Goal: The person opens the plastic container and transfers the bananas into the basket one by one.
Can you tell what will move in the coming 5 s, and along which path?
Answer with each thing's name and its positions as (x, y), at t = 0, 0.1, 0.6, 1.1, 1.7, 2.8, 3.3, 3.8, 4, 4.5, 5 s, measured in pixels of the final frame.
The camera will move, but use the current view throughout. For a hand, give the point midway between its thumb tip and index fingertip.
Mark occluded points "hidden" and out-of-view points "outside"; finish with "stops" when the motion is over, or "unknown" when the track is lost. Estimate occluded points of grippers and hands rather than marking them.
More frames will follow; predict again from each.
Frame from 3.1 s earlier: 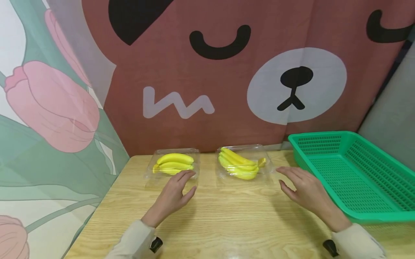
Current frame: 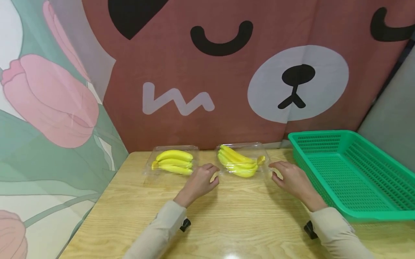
right hand: (273, 170) (273, 170) (272, 172) (272, 171) (272, 172) (271, 171) (270, 171) (270, 172) (268, 171) (266, 173) (263, 172)

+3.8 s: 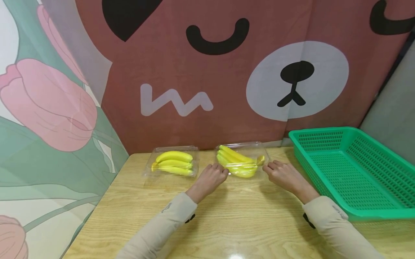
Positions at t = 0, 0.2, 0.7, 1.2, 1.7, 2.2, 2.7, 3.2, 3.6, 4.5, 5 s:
left hand: (223, 173) (222, 174) (219, 174) (218, 174) (220, 173) (220, 173) (220, 173) (218, 172) (218, 172) (217, 169) (216, 169)
right hand: (270, 171) (269, 171) (266, 172) (263, 172) stops

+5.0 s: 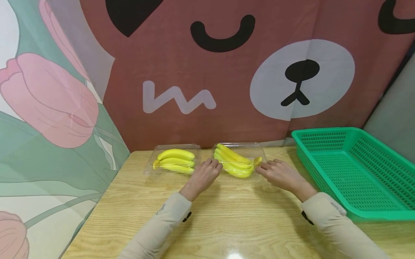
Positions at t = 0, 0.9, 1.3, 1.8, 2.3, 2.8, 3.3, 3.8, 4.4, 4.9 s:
left hand: (218, 167) (218, 168) (218, 168) (217, 168) (216, 169) (217, 166) (215, 162) (214, 160) (215, 157) (215, 152)
right hand: (264, 171) (264, 167) (266, 167) (267, 168) (267, 168) (267, 165) (268, 163) (269, 160) (270, 157) (270, 149)

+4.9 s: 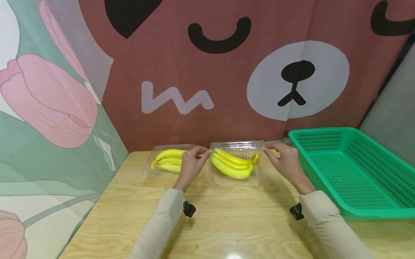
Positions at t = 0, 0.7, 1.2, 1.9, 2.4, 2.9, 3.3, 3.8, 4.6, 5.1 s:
left hand: (212, 152) (214, 145) (213, 140) (213, 136) (213, 138) (216, 142) (216, 143) (215, 144) (212, 146) (212, 147)
right hand: (267, 149) (270, 141) (269, 135) (270, 131) (268, 133) (265, 142) stops

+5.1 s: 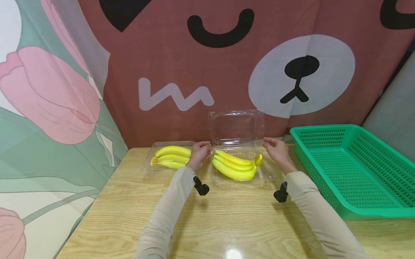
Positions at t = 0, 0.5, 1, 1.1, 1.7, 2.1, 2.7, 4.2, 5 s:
left hand: (212, 144) (212, 143) (212, 142) (213, 142) (212, 141) (213, 143) (218, 152) (219, 169) (219, 170)
right hand: (266, 140) (266, 139) (267, 137) (268, 137) (270, 136) (271, 139) (269, 146) (259, 159) (259, 160)

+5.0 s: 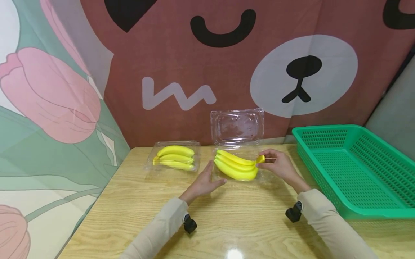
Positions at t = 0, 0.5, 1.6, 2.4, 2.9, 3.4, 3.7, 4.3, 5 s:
bunch of yellow bananas: (237, 165) (237, 166) (239, 160) (241, 159) (244, 157) (247, 158) (250, 158) (260, 158) (279, 156)
right hand: (260, 160) (261, 159) (264, 157) (268, 155) (272, 154) (277, 155) (281, 156) (295, 157) (317, 156)

